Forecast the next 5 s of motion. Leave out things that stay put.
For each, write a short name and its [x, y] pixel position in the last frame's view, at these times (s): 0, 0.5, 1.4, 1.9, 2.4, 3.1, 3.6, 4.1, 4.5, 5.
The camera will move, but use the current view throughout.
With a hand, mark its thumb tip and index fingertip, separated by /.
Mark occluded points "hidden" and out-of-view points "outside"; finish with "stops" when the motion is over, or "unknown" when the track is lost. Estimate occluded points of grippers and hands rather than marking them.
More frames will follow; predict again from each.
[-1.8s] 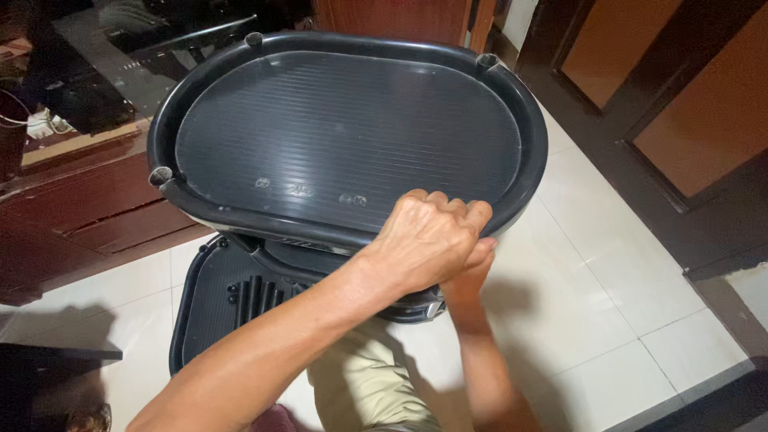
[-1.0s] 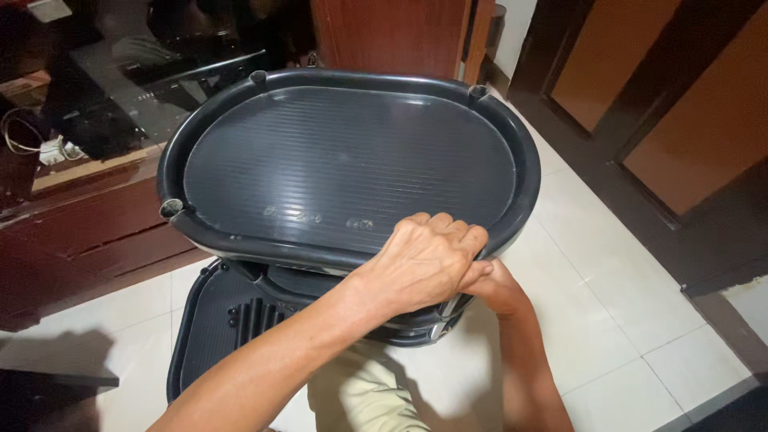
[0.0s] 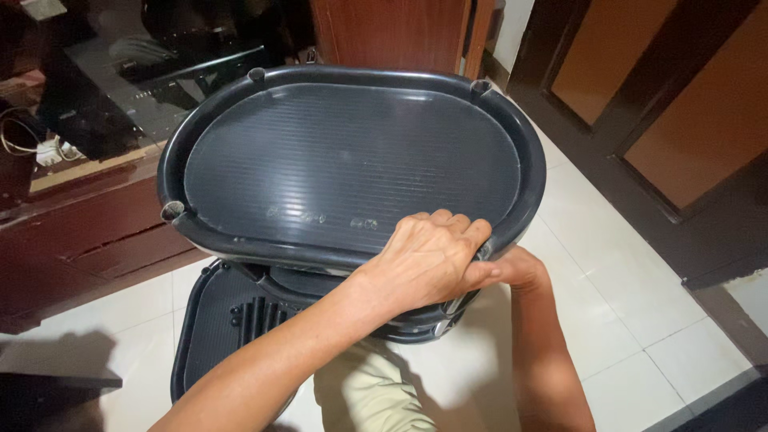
left hand: [496, 274]/[471, 243] [495, 270]/[468, 247] [503, 270]/[477, 248] [499, 272]/[474, 234] [503, 266]/[479, 234] [504, 267]/[479, 238] [503, 268]/[479, 242] [503, 266]/[478, 236] [505, 268]/[492, 220] [502, 268]/[488, 223]
right hand: [473, 267]/[451, 242] [446, 280]/[448, 268] [453, 267]/[454, 251] [461, 267]/[448, 236] [445, 276]/[451, 263] [440, 268]/[441, 256] [444, 258]/[449, 245] [457, 263]/[455, 234] [446, 264]/[450, 242] [451, 254]/[452, 239]

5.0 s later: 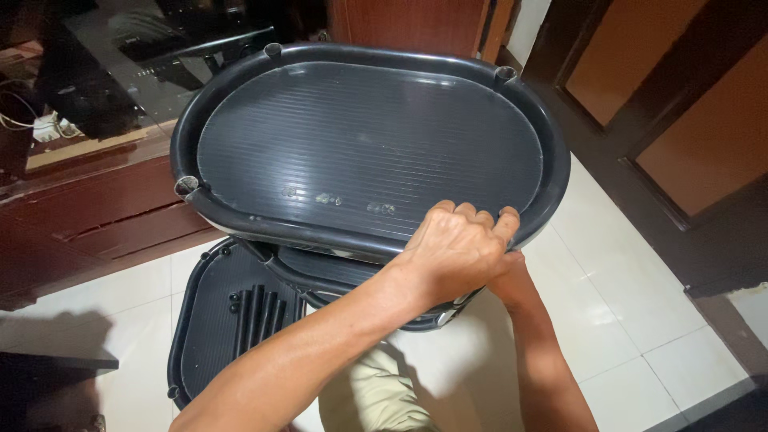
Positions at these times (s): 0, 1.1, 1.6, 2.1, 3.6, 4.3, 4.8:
left hand: [517, 260]/[504, 215] [524, 248]/[492, 232] [524, 248]/[497, 231] [520, 244]/[492, 225] [507, 252]/[478, 229] stops
right hand: [461, 247]/[461, 232] [458, 254]/[456, 240] [451, 250]/[452, 234] [449, 236]/[460, 220] [450, 245]/[453, 233] [453, 270]/[454, 252] [452, 240]/[458, 225]

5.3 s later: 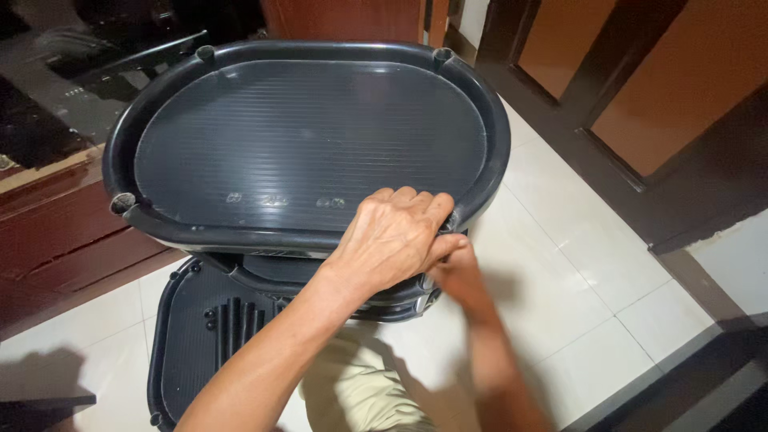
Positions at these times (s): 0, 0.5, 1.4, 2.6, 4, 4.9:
black oval plastic rack tray: [308, 143] [312, 139] [311, 138] [309, 132] [315, 127] [316, 129]
left hand: [465, 244]/[432, 221] [445, 242]/[420, 223] [445, 243]/[422, 225] [448, 241]/[422, 217] [455, 234]/[435, 213] [452, 230]/[427, 207]
right hand: [417, 259]/[420, 255] [414, 248]/[418, 235] [417, 247]/[421, 236] [431, 253]/[421, 226] [433, 221]/[439, 204] [427, 218]/[430, 221]

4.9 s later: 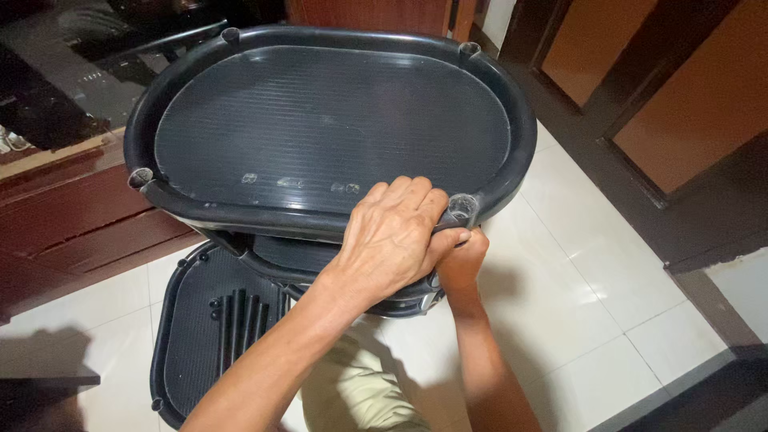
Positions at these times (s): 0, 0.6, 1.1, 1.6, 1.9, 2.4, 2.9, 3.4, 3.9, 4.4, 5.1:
black oval plastic rack tray: [331, 130] [330, 125] [328, 125] [324, 131] [321, 131] [326, 133] [325, 127] [330, 129] [324, 129] [327, 129] [320, 140]
left hand: [464, 236]/[438, 212] [463, 239]/[439, 211] [435, 244]/[416, 213] [440, 244]/[416, 217] [441, 247]/[419, 214] [416, 261]/[404, 202] [326, 254]/[307, 194] [309, 244]/[284, 190] [281, 239]/[250, 192] [295, 242]/[265, 198] [259, 253]/[232, 220]
right hand: [436, 222]/[440, 225] [456, 244]/[454, 221] [495, 218]/[465, 215] [498, 215]/[461, 218] [498, 215]/[461, 218] [500, 221]/[462, 222] [522, 224]/[485, 198] [362, 281]/[356, 245] [316, 238]/[304, 204] [338, 232]/[326, 206] [268, 254]/[250, 216]

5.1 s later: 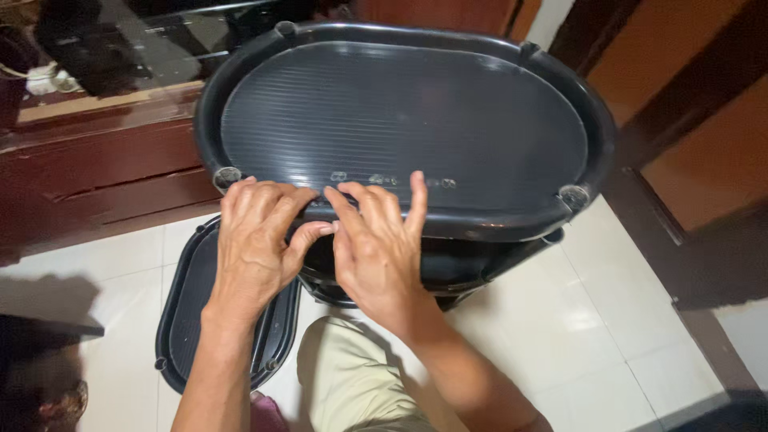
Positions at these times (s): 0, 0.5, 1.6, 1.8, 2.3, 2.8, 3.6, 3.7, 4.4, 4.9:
black oval plastic rack tray: [403, 127] [401, 123] [371, 130] [375, 131] [364, 137] [371, 136] [388, 147] [391, 149] [412, 140] [404, 144]
black plastic support tube: [299, 211] [299, 211] [299, 211] [299, 211] [299, 211] [299, 211] [299, 211] [299, 211] [352, 308] [345, 309]
left hand: [330, 226]/[310, 192] [322, 226]/[305, 190] [288, 242]/[290, 207] [308, 260]/[312, 220] [320, 259]/[323, 228] [332, 260]/[332, 229] [375, 287]/[384, 248] [370, 288]/[386, 249] [375, 276]/[393, 244] [375, 276]/[386, 245]
right hand: [338, 228]/[330, 190] [328, 228]/[309, 184] [344, 222]/[349, 214] [371, 221]/[375, 224] [343, 245]/[355, 233] [342, 254]/[366, 238] [400, 255]/[410, 249] [403, 259]/[428, 237] [363, 285]/[358, 284] [371, 278]/[371, 268]

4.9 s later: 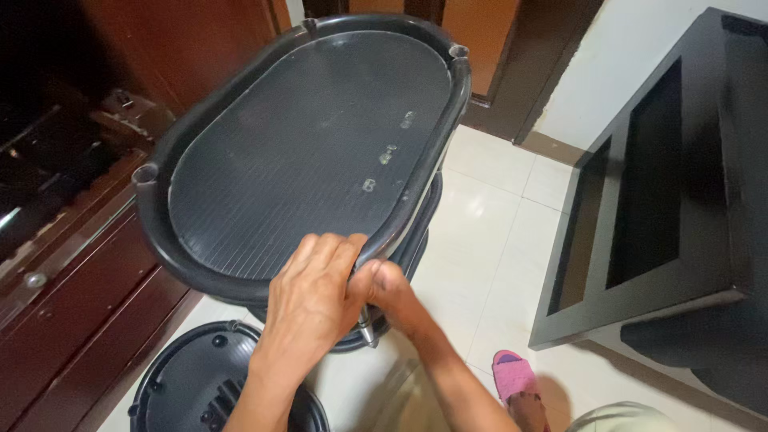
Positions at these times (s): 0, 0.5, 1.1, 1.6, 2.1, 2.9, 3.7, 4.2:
black oval plastic rack tray: [308, 154] [304, 169] [302, 169] [308, 174] [311, 167] [314, 162] [314, 161] [304, 169]
black plastic support tube: [365, 319] [363, 335] [364, 335] [361, 343] [353, 330] [354, 338] [348, 326] [334, 344]
left hand: [374, 265]/[361, 238] [371, 271]/[358, 247] [375, 278]/[356, 248] [374, 280]/[352, 261] [363, 296]/[330, 276] [373, 287]/[322, 278] [367, 288]/[331, 271] [362, 285]/[310, 287]
right hand: [360, 281]/[349, 277] [347, 289]/[338, 279] [344, 288]/[335, 289] [334, 300]/[328, 287] [331, 302]/[329, 292] [308, 292]/[312, 280] [330, 289]/[326, 275] [284, 311]/[282, 277]

